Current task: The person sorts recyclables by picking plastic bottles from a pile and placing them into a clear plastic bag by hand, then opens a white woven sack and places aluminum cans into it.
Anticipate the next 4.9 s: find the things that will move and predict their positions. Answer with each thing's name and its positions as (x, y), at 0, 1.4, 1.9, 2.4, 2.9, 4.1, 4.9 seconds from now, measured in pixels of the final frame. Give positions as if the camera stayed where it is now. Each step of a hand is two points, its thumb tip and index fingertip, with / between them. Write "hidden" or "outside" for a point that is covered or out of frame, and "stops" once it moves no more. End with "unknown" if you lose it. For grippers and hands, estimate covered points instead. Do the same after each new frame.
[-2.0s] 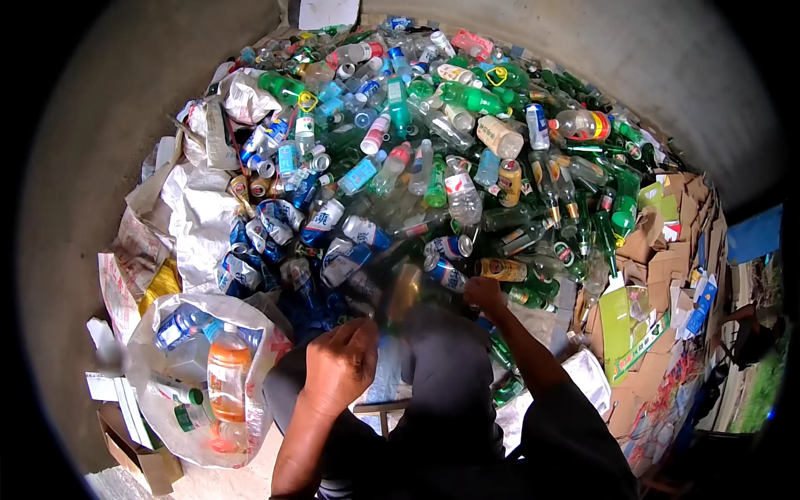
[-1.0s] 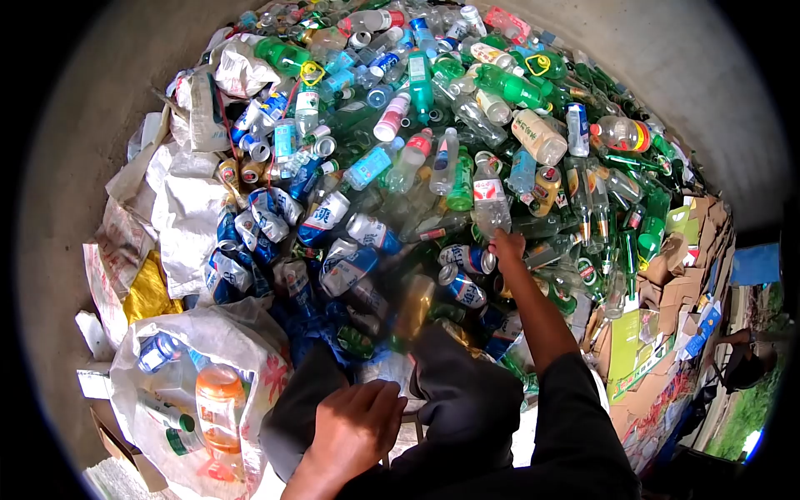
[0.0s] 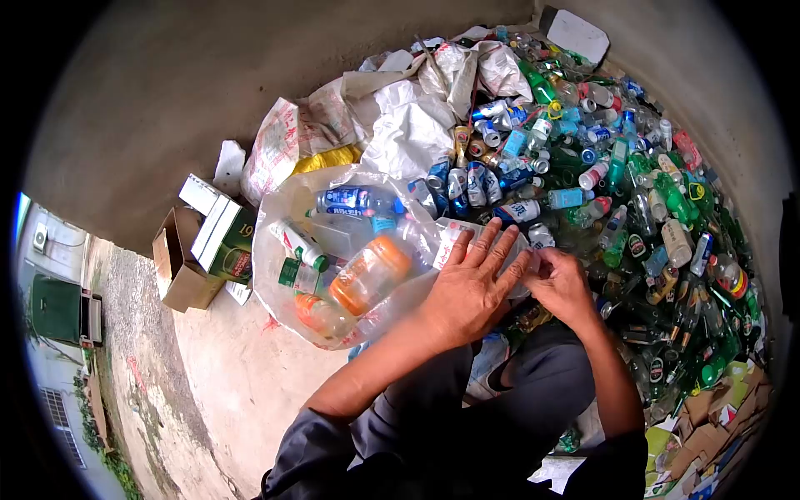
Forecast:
clear water bottle with red and white label: (468, 249) (325, 211) (334, 213) stops
slim clear plastic bottle: (614, 225) (614, 225) (614, 225) (614, 225) (614, 225) (615, 220) (542, 212)
left hand: (506, 303)/(525, 250) (336, 234)/(334, 214) (424, 238)/(419, 212) (571, 289)/(578, 259) (576, 304)/(583, 284) (579, 307)/(589, 292) (551, 253)/(537, 227)
right hand: (525, 269)/(530, 269) (480, 307)/(483, 301) (521, 324)/(526, 324) (617, 347)/(618, 338) (636, 302)/(637, 301) (603, 234)/(620, 236) (570, 263)/(568, 246)

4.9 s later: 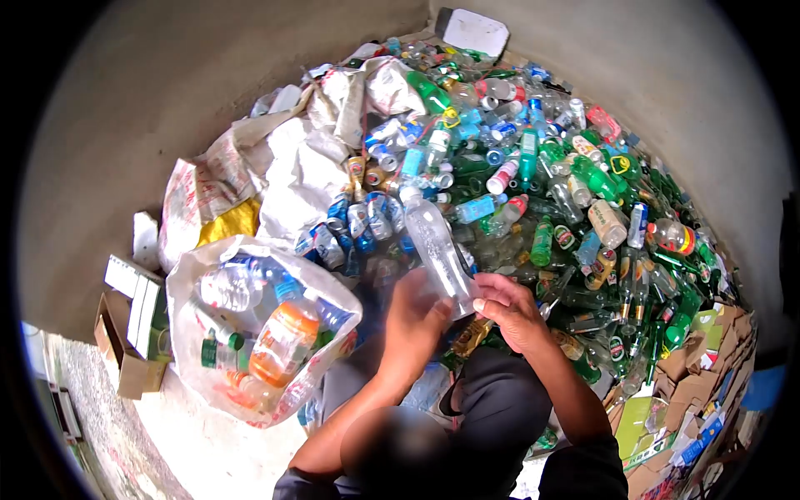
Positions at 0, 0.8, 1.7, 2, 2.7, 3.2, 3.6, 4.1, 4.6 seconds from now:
slim clear plastic bottle: (436, 250) (216, 342) stops
clear cola bottle with red label: (505, 216) (505, 216) (505, 216) (505, 216) (505, 216) (506, 214) (514, 234) (464, 256) (234, 382)
left hand: (450, 302)/(430, 273) (242, 370)/(215, 351) (299, 342)/(286, 320) (453, 343)/(456, 320) (465, 354)/(465, 333) (464, 359)/(462, 338) (464, 358)/(462, 344) (323, 345)/(314, 330) (197, 388)/(174, 375)
right hand: (478, 302)/(474, 280) (428, 361)/(427, 346) (468, 337)/(471, 332) (484, 295)/(486, 299) (498, 217)/(499, 227) (501, 223)/(503, 232) (525, 246)/(522, 256) (506, 295)/(499, 302) (266, 394)/(283, 387)

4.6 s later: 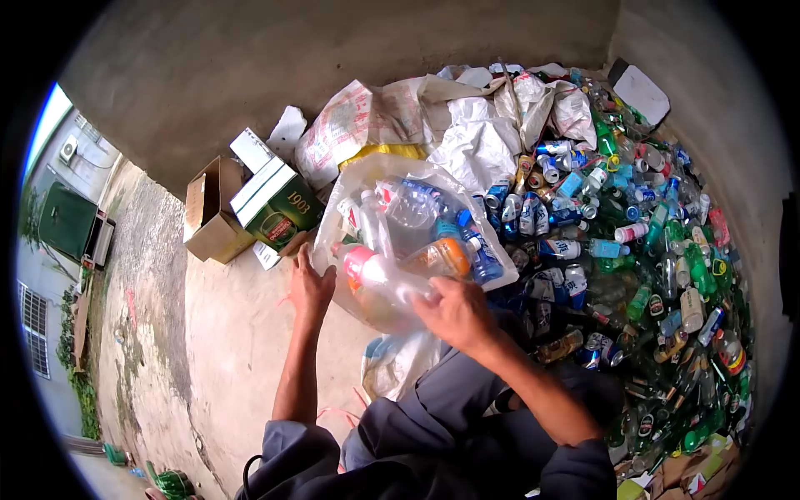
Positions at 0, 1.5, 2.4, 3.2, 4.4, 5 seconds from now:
clear cola bottle with red label: (381, 278) (354, 289) stops
green-label tea bottle: (639, 302) (639, 302) (639, 302) (639, 300) (576, 247) (427, 230)
left hand: (328, 267)/(310, 245) (302, 265)/(295, 255) (601, 338)/(610, 330) (602, 355)/(608, 343) (588, 292)/(570, 250) (435, 275)/(416, 235)
right hand: (423, 298)/(438, 299) (405, 322)/(408, 302) (613, 351)/(609, 352) (635, 305)/(634, 315) (599, 290)/(591, 287) (462, 308)/(463, 291)

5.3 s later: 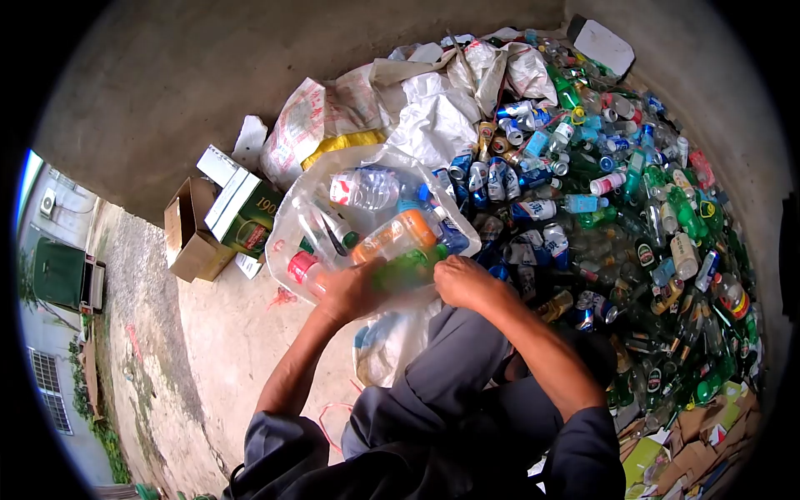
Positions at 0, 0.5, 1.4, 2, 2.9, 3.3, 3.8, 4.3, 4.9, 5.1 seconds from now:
green-label tea bottle: (406, 269) (414, 275) (430, 271) (408, 278) stops
clear bottle with light blue label: (581, 204) (581, 204) (581, 204) (581, 204) (590, 205) (577, 211) (429, 201) (433, 204) stops
left hand: (389, 295)/(382, 261) (404, 299)/(411, 273) (498, 287)/(502, 256) (632, 324)/(646, 304) (607, 295)/(613, 287) (606, 296)/(607, 288) (460, 262)/(463, 245) (440, 243)/(438, 227) (598, 284)/(605, 267) (612, 286)/(620, 271)
right hand: (447, 280)/(446, 283) (444, 280)/(440, 279) (469, 268)/(470, 268) (558, 265)/(559, 258) (585, 213)/(587, 197) (575, 226)/(588, 196) (447, 237)/(452, 195) (455, 235)/(458, 201) (477, 225)/(480, 237) (475, 238)/(483, 243)

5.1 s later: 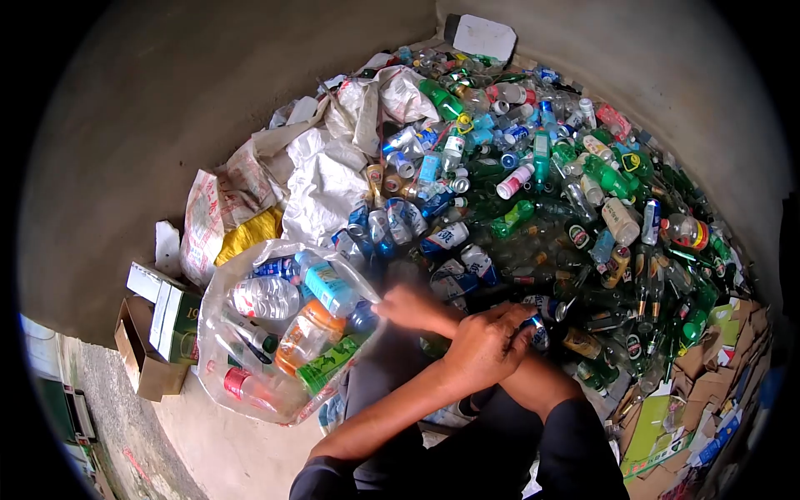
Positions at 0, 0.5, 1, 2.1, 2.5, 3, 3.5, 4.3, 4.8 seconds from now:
crushed green soda bottle: (512, 219) (512, 219) (512, 219) (478, 249) (409, 262) (286, 318) (281, 298) (290, 307) (290, 307)
left hand: (525, 330)/(532, 310) (514, 311)/(517, 299) (518, 326)/(525, 313) (508, 328)/(510, 309) (429, 330)/(419, 303) (327, 378)/(304, 345) (305, 344)/(291, 321) (250, 277)/(250, 276) (241, 238)/(237, 242)
right hand: (377, 308)/(389, 308) (460, 274)/(462, 282) (500, 232)/(501, 238) (494, 268)/(489, 274) (458, 296)/(450, 303) (321, 348)/(336, 356) (361, 350)/(356, 336) (441, 367)/(434, 362) (429, 374)/(424, 366)

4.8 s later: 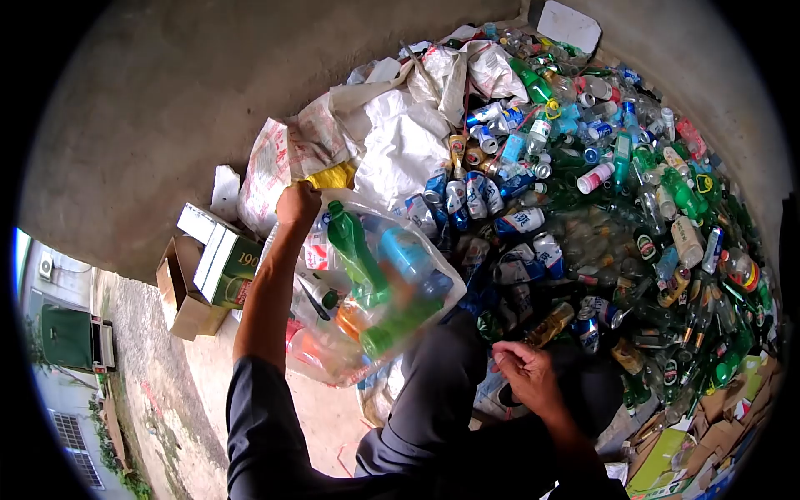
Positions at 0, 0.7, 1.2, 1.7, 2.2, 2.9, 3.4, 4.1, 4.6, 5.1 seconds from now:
beige-label jasmine tea bottle: (686, 241) (686, 241) (686, 241) (686, 241) (686, 241) (686, 241) (686, 239) (687, 245) (678, 250) (546, 232)
left hand: (315, 188)/(310, 192) (314, 203)/(305, 188) (411, 220)/(409, 196) (570, 312)/(571, 302) (561, 294)/(562, 290) (566, 291)/(568, 292) (572, 294)/(570, 295) (574, 303)/(577, 299) (570, 316)/(578, 309) (469, 323)/(476, 314)
right hand: (498, 358)/(493, 349) (489, 366)/(485, 357) (569, 383)/(565, 366) (566, 393)/(571, 385) (553, 383)/(561, 373) (638, 327)/(649, 320) (686, 251)/(705, 253) (686, 250)/(705, 257) (682, 268)/(698, 272) (577, 262)/(582, 243)

